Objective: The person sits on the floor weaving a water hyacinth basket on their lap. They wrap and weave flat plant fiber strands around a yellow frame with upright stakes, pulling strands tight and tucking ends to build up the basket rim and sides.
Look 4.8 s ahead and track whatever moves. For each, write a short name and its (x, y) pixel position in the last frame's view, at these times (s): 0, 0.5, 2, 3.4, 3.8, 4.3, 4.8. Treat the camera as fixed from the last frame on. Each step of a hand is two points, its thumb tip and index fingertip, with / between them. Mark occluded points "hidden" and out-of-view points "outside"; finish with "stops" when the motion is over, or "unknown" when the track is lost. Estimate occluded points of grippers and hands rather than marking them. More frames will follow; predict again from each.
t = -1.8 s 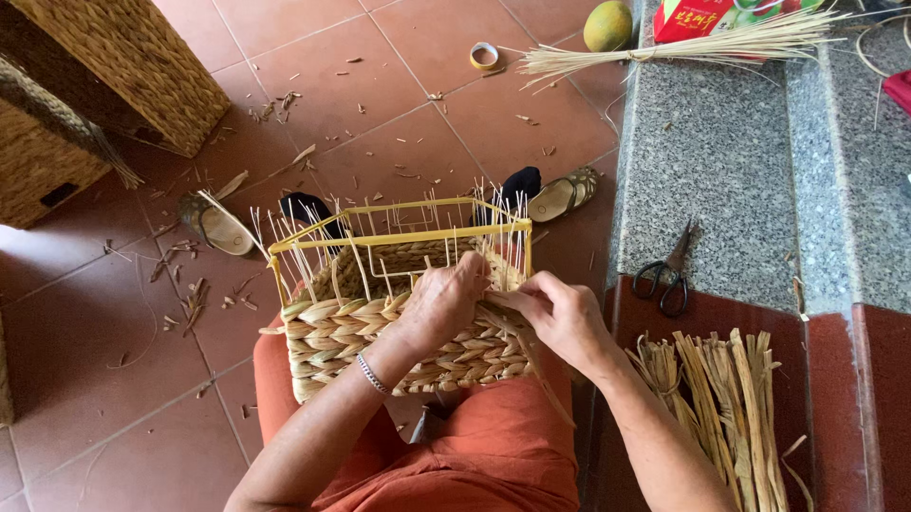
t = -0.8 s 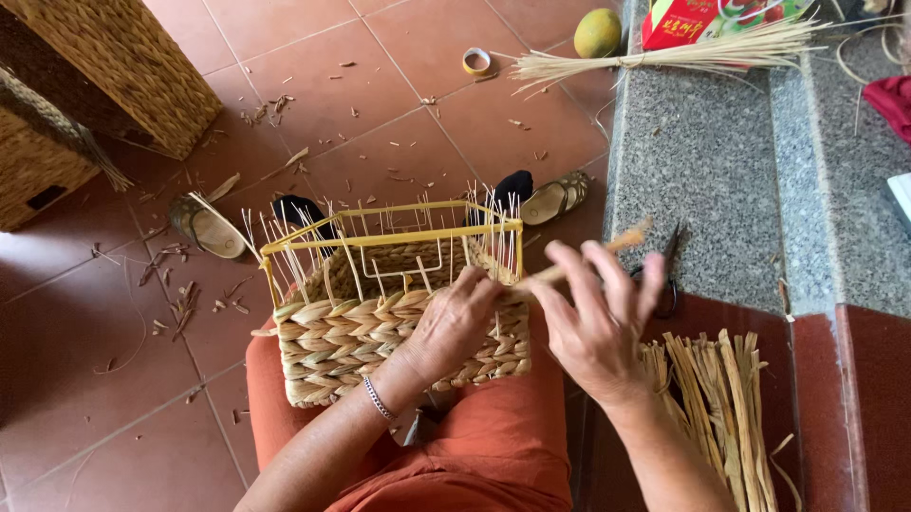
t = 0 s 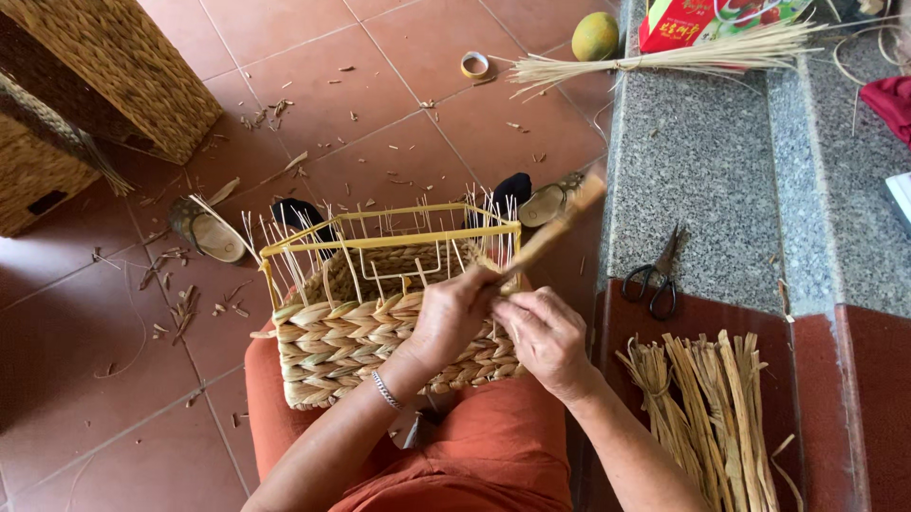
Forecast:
long olive-tan fiber strand: hidden (572, 282) (541, 330) (616, 201) (516, 210) (521, 177) (505, 114)
left hand: (495, 287)/(494, 279) (490, 299)/(493, 293) (493, 293)/(480, 291) (496, 287)/(489, 254) (521, 295)/(513, 255) (511, 292)/(507, 259) (511, 296)/(506, 291)
right hand: (495, 315)/(498, 306) (511, 294)/(522, 278) (520, 308)/(521, 307) (543, 259)/(565, 252) (542, 251)/(542, 239) (530, 257)/(530, 240) (515, 265)/(521, 257)

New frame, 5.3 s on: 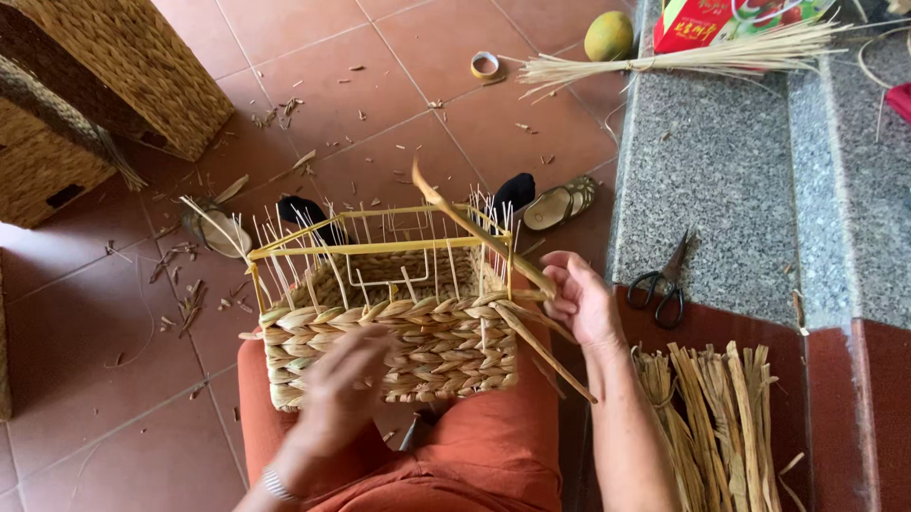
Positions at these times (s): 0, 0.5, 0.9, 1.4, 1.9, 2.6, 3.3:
woven basket with yellow frame: (387, 316) (394, 316) (390, 312) (379, 309) (376, 310) (314, 280) (374, 284)
long olive-tan fiber strand: (484, 238) (555, 256) (575, 289) (533, 315) (522, 287) (454, 290) (332, 345)
left hand: (385, 354)/(393, 338) (283, 332)/(262, 309) (281, 326)/(258, 304) (479, 297)/(487, 284) (490, 286)/(487, 299) (348, 242)/(344, 247) (220, 314)/(228, 314)
right hand: (570, 265)/(548, 268) (608, 262)/(591, 271) (633, 280)/(615, 283) (535, 339)/(536, 300) (532, 281)/(526, 273) (497, 259)/(500, 266) (491, 222)/(514, 207)

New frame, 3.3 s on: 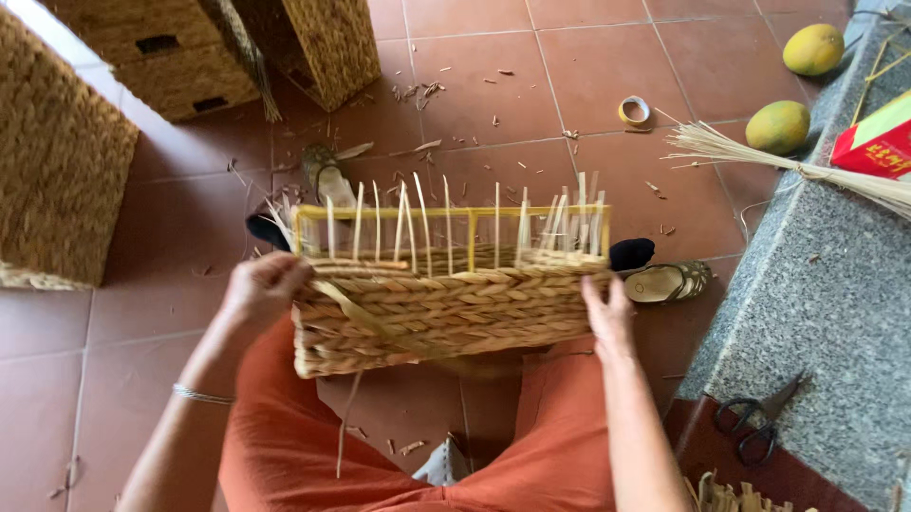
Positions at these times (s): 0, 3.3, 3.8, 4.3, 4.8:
woven basket with yellow frame: (450, 292) (527, 290) (408, 295) (393, 278) (404, 294)
long olive-tan fiber strand: (391, 334) (491, 341) (410, 404) (387, 397) (411, 405)
left hand: (308, 268)/(312, 269) (411, 284)/(410, 282) (306, 276)/(300, 273) (306, 264)/(300, 265) (300, 281)/(305, 280)
right hand: (582, 275)/(608, 266) (540, 337)/(546, 335) (616, 499)/(620, 503) outside (714, 488)/(719, 487)

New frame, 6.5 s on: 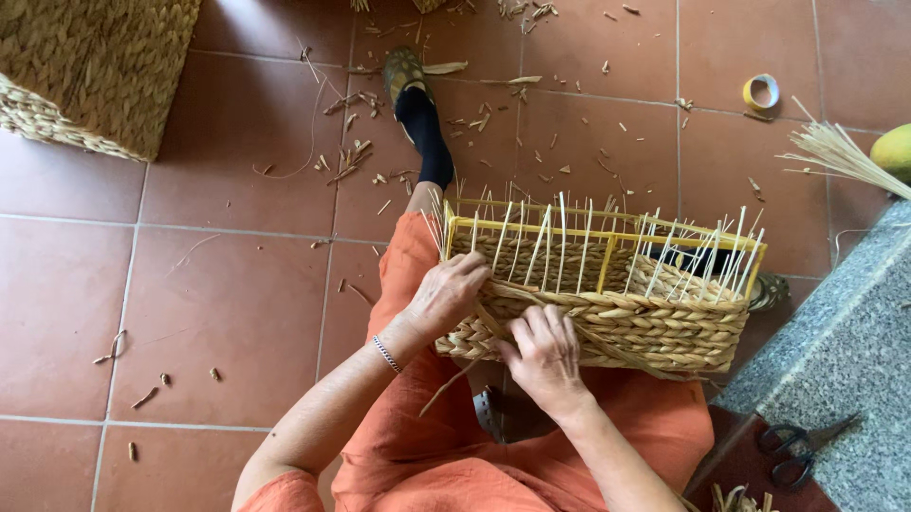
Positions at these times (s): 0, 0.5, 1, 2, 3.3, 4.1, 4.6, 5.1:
woven basket with yellow frame: (598, 299) (593, 299) (591, 295) (589, 293) (586, 294) stops
flat dried fiber strand: (569, 320) (547, 175) (558, 143) (608, 328) (547, 288) (553, 245) (592, 244) hidden
left hand: (476, 285)/(488, 272) (479, 271)/(476, 264) (481, 280)/(491, 258) (484, 268)/(479, 241) (490, 281)/(493, 278) (486, 268)/(477, 250) (500, 289)/(501, 277) (485, 296)/(490, 284)
right hand: (499, 344)/(513, 332) (516, 268)/(522, 269) (491, 293)/(486, 287) (535, 297)/(550, 305) (560, 295)/(574, 284) (531, 254)/(524, 249) (517, 297)/(501, 264) (499, 276)/(513, 265)

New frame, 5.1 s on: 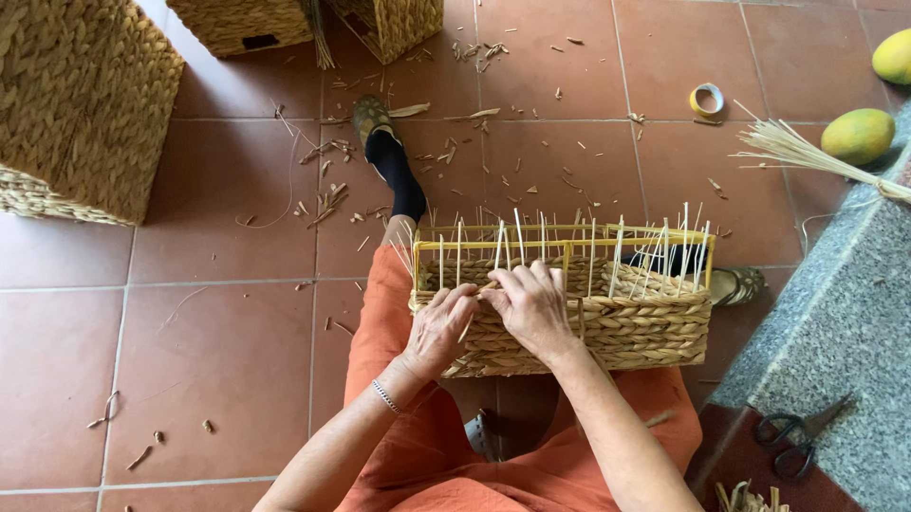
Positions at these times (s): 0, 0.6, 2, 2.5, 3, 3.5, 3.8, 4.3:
flat dried fiber strand: hidden hidden (523, 302) (485, 154) (592, 268) (631, 271) (630, 307) (583, 321)
left hand: (470, 319)/(473, 306) (473, 284)/(469, 281) (477, 316)/(486, 283) (476, 299)/(471, 280) (488, 302)/(495, 289) (477, 322)/(485, 313) (485, 294)/(480, 287) (484, 291)/(484, 269)
right hand: (481, 297)/(494, 285) (505, 298)/(505, 304) (547, 291)/(541, 292) (499, 279)/(503, 255) (484, 321)/(484, 320) (503, 289)/(527, 286) (512, 306)/(532, 309) (603, 329)/(630, 332)

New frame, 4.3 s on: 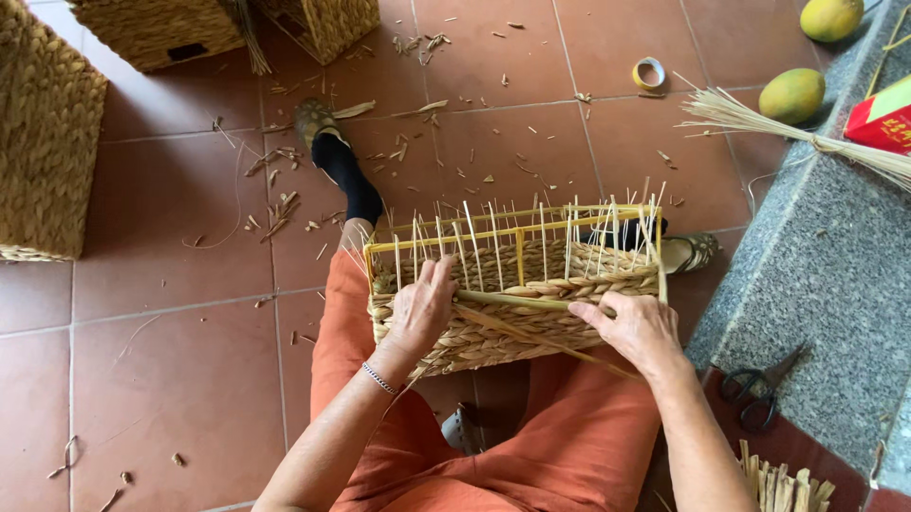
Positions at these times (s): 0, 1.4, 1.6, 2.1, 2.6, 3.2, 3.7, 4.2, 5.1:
woven basket with yellow frame: (517, 292) (519, 291) (519, 290) (516, 290) (512, 292) (449, 286) (420, 265) (418, 274) (513, 288)
flat dried fiber strand: (548, 303) (590, 299) (590, 299) (590, 299) (616, 314) (491, 315) (512, 315) (503, 317) (609, 310)
flat dried fiber strand: hidden hidden hidden hidden hidden hidden hidden (705, 458) (590, 296)
left hand: (452, 285)/(449, 264) (455, 283)/(446, 274) (455, 281)/(441, 262) (470, 293)/(477, 277) (457, 285)/(452, 278) (402, 279)/(400, 260) (359, 263)/(348, 251) (364, 260)/(363, 256) (449, 321)/(450, 315)
right hand: (571, 308)/(598, 308) (472, 276)/(467, 255) (470, 268)/(472, 255) (482, 274)/(489, 268) (481, 291)/(502, 293) (642, 321)/(658, 329) (698, 470)/(703, 467) (715, 442)/(716, 437) (474, 298)/(483, 299)

